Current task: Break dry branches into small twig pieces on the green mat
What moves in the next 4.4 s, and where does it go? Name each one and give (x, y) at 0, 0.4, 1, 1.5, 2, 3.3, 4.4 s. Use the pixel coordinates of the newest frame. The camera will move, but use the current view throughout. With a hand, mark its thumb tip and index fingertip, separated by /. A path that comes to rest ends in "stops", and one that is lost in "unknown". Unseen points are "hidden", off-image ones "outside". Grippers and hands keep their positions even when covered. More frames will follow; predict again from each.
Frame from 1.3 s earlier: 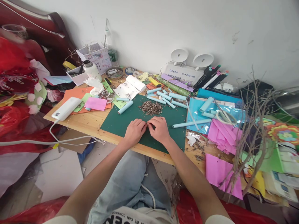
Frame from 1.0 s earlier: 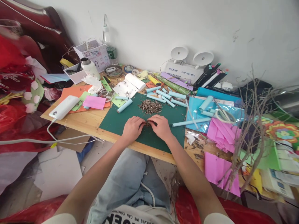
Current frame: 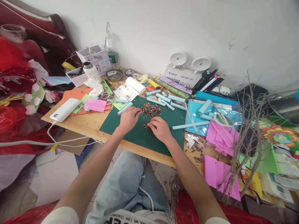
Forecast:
short brown twig: hidden hidden hidden hidden (148, 106) (147, 120) (148, 122)
left hand: (141, 113)/(142, 112) (147, 106)/(146, 108) (145, 104)/(146, 104) (147, 105)/(146, 107) (148, 106)/(146, 106) (148, 122)/(148, 125) (148, 124)/(148, 124)

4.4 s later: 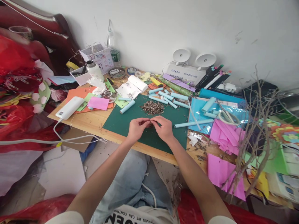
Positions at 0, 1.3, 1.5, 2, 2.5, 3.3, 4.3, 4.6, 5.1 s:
left hand: (151, 122)/(150, 121) (149, 121)/(151, 122) (149, 120)/(150, 122) (151, 121)/(151, 123) (149, 120)/(151, 121) (140, 108)/(143, 107) (147, 100)/(149, 100) stops

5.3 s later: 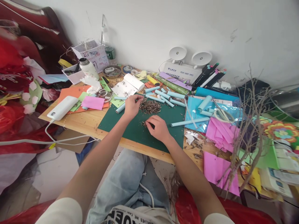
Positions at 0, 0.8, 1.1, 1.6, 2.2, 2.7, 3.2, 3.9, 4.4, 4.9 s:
thin dry twig: (143, 98) (150, 113) (149, 114) (147, 118) (146, 119) (146, 119) (147, 117) stops
left hand: (142, 99)/(143, 99) (151, 114)/(151, 114) (149, 116)/(148, 116) (147, 120)/(147, 118) (144, 119)/(145, 120) (147, 116)/(148, 119) (147, 119)/(148, 116) (148, 119)/(147, 119) stops
right hand: (148, 122)/(146, 123) (153, 116)/(150, 115) (151, 118)/(150, 112) (148, 120)/(147, 117) (149, 119)/(148, 118) (147, 120)/(146, 121) (149, 119)/(148, 120) (149, 119)/(147, 120) (150, 120)/(148, 122) (151, 119)/(150, 121)

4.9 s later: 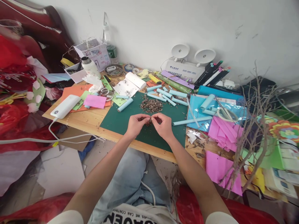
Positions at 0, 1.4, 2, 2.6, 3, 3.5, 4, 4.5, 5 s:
right hand: (153, 118)/(151, 120) (152, 119)/(150, 120) (150, 119)/(148, 117) (152, 118)/(151, 121) (153, 118)/(150, 113) (152, 117)/(149, 118) stops

